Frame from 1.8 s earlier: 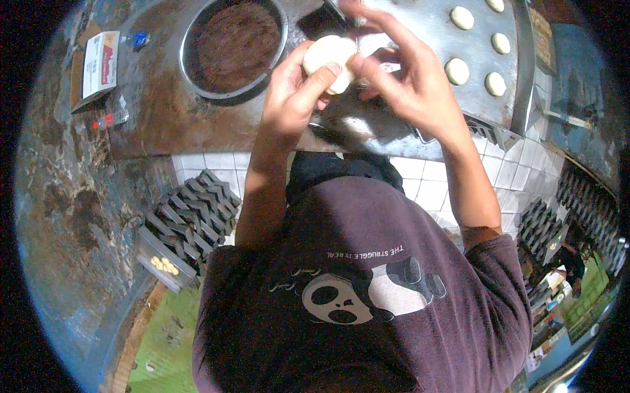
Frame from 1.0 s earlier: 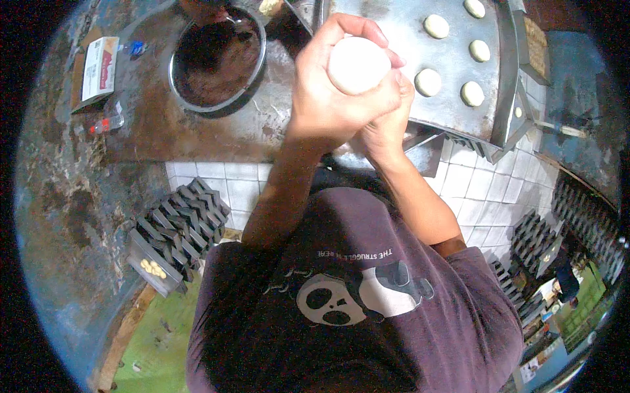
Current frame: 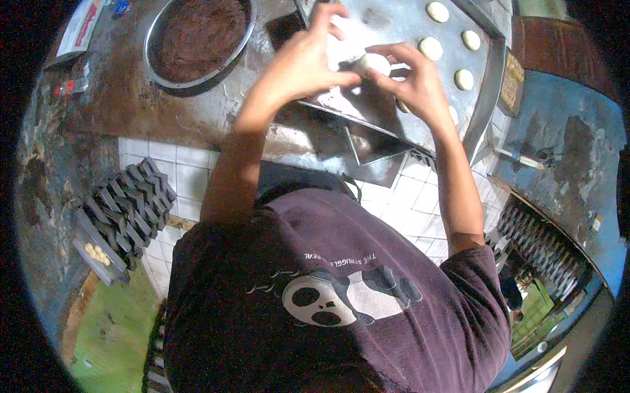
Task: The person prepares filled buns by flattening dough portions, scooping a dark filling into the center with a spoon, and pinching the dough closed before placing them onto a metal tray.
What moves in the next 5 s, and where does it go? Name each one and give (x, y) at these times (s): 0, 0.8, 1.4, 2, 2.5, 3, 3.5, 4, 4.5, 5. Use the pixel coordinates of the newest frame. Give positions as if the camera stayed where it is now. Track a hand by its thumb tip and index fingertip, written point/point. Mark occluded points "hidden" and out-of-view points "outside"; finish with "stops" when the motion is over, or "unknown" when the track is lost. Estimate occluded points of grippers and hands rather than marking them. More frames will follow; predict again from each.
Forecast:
pale dough bun: (374, 66) (357, 76) (344, 84) stops
pale dough bun: hidden hidden hidden hidden hidden hidden hidden hidden (441, 201) (417, 16)
left hand: (355, 72)/(345, 16) (329, 373)/(336, 360) outside outside (122, 373)/(148, 381) outside outside outside unknown
right hand: (372, 78)/(371, 53) (345, 72)/(349, 38) (470, 86)/(455, 42) (346, 217)/(334, 191) (291, 224)/(292, 221) (312, 212)/(313, 207) (298, 221)/(298, 214) (299, 225)/(298, 223) (384, 128)/(395, 115) (381, 19)/(375, 5)

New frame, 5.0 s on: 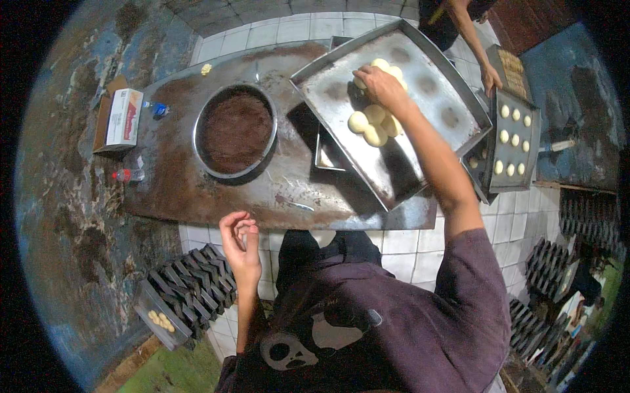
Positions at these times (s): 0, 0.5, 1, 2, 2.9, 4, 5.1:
pale dough bun: (361, 81) (151, 153) (97, 191) (172, 197) (159, 201) (168, 190) (220, 206)
small metal spoon: (300, 206) (300, 206) (295, 206) (286, 207) (235, 162) (286, 207) (286, 207)
left hand: (255, 227)/(243, 214) (212, 132)/(234, 118) (161, 135)/(191, 130) (198, 202)/(195, 190) (190, 203)/(182, 197) (223, 181)/(220, 174) (278, 172)/(280, 159)
right hand: (366, 83)/(357, 73) (264, 115)/(267, 106) (182, 134)/(190, 133) (309, 212)/(306, 202) (249, 167)/(249, 158) (266, 195)/(272, 182) (281, 171)/(274, 149)

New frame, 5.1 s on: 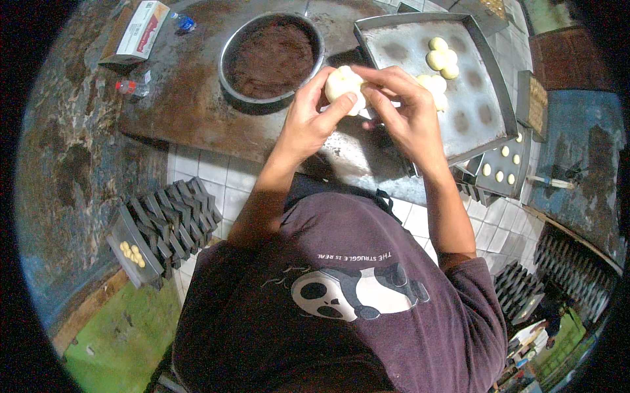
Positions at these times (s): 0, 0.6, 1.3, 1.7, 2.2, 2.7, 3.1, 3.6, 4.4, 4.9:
pale dough bun: (345, 88) (390, 71) (439, 101) (433, 133) (419, 132) (424, 132) stops
pale dough bun: hidden hidden hidden (425, 101) (425, 101) (429, 99) (432, 97) (296, 57) (219, 119) (199, 112)
small metal spoon: (306, 148) (306, 148) (306, 148) (306, 148) hidden hidden hidden hidden (306, 153) (263, 86)
left hand: (352, 96)/(352, 85) (414, 77)/(395, 55) (441, 118)/(447, 86) (422, 131)/(423, 86) (403, 112)/(398, 76) (444, 83)/(447, 93) (428, 63)/(447, 92) (287, 27)/(319, 36) (230, 128)/(221, 112) (209, 119)/(209, 110)
right hand: (361, 95)/(359, 70) (393, 92)/(390, 73) (449, 133)/(452, 115) (429, 142)/(435, 127) (407, 136)/(428, 119) (419, 106)/(420, 106) (435, 108)/(434, 97) (318, 34)/(320, 44) (313, 158)/(317, 149) (274, 90)/(271, 82)

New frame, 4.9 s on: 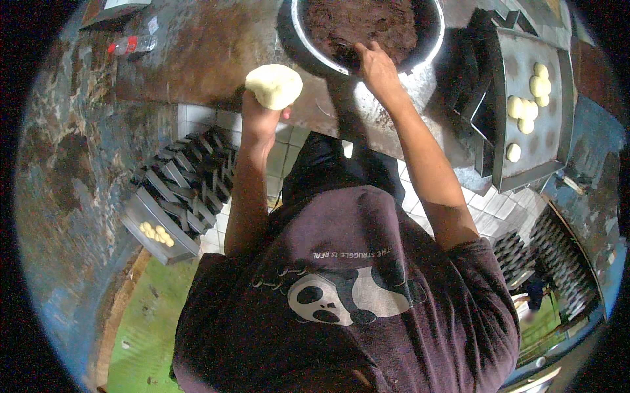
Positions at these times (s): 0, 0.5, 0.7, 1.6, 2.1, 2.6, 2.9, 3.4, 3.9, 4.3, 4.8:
pale dough bun: (274, 85) (280, 77) (305, 64) (403, 114) (478, 145) (537, 167) (563, 170) (580, 201) (582, 217) (549, 189) (535, 144)
small metal spoon: (346, 46) (346, 57) (328, 65) (387, 130) (387, 130) (387, 130) hidden hidden hidden hidden hidden
left hand: (285, 93)/(282, 77) (299, 84)/(286, 71) (325, 74)/(308, 52) (388, 129)/(401, 97) (459, 109)/(464, 108) (523, 131)/(514, 126) (560, 166)/(562, 148) (575, 210)/(587, 183) (576, 216)/(591, 194) (528, 173)/(544, 160) (524, 133)/(536, 112)
right hand: (365, 57)/(359, 44) (356, 60)/(351, 60) (355, 79)/(342, 64) (403, 118)/(409, 94) (463, 148)/(482, 115) (523, 158)/(535, 142) (549, 162)/(546, 144) (554, 190)/(559, 175) (563, 197)/(570, 188) (543, 192)/(552, 178) (523, 140)/(535, 134)

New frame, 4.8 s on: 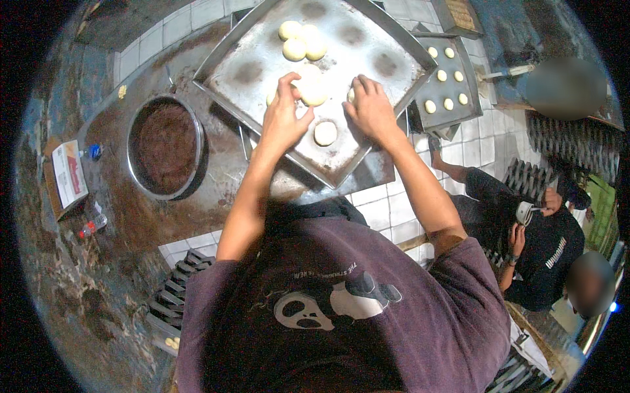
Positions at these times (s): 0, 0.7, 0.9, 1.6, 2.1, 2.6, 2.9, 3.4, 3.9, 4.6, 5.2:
pale dough bun: (313, 94) (313, 94) (312, 98) (289, 103) (181, 166) (156, 201) (154, 200) (129, 224) (137, 223) (140, 214) (140, 201)
small metal spoon: hidden hidden hidden hidden hidden hidden (244, 197) (194, 195) (178, 173) (180, 173) (156, 196)
left hand: (311, 108)/(296, 78) (295, 112)/(297, 89) (294, 116)/(302, 85) (268, 94)/(279, 86) (150, 137)/(186, 121) (160, 180)/(159, 154) (161, 206)/(156, 193) (137, 225)/(132, 220) (144, 227)/(136, 219) (149, 218)/(141, 214) (151, 207)/(144, 196)
right hand: (345, 104)/(358, 81) (337, 82)/(340, 65) (322, 105)/(314, 89) (283, 123)/(288, 106) (172, 154)/(182, 151) (134, 193)/(143, 179) (240, 195)/(249, 189) (204, 206)/(191, 193) (180, 180)/(178, 171) (173, 177)/(175, 171) (171, 214)/(150, 204)

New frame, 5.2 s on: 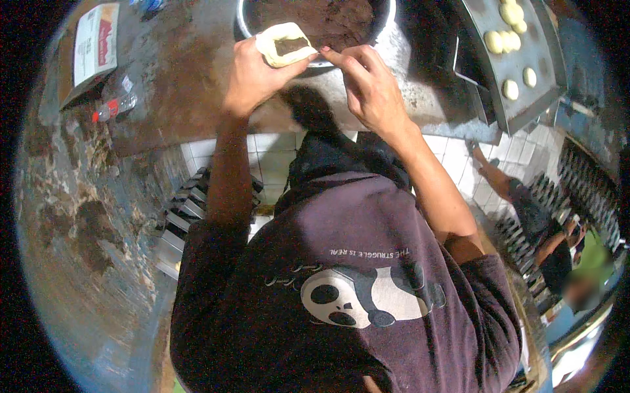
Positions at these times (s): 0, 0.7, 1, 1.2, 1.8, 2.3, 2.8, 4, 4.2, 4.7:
pale dough bun: (285, 45) (363, 86) (451, 172) (481, 207) (511, 231) (514, 179) (555, 172) (568, 86) (546, 69) hidden
small metal spoon: (311, 51) (410, 102) hidden hidden hidden hidden hidden hidden hidden hidden
left hand: (310, 60)/(300, 41) (373, 108)/(372, 88) (437, 188)/(446, 165) (474, 224)/(483, 196) (516, 231)/(516, 209) (521, 183)/(523, 151) (565, 212)/(583, 191) (560, 89)/(573, 76) (548, 73)/(559, 43) (459, 52)/(448, 14)
right hand: (346, 82)/(327, 52) (409, 107)/(414, 89) (450, 201)/(468, 166) (488, 218)/(491, 200) (515, 243)/(525, 227) (502, 204)/(541, 180) (545, 177)/(552, 146) (570, 89)/(570, 81) (546, 72)/(548, 66) (540, 53)/(541, 48)

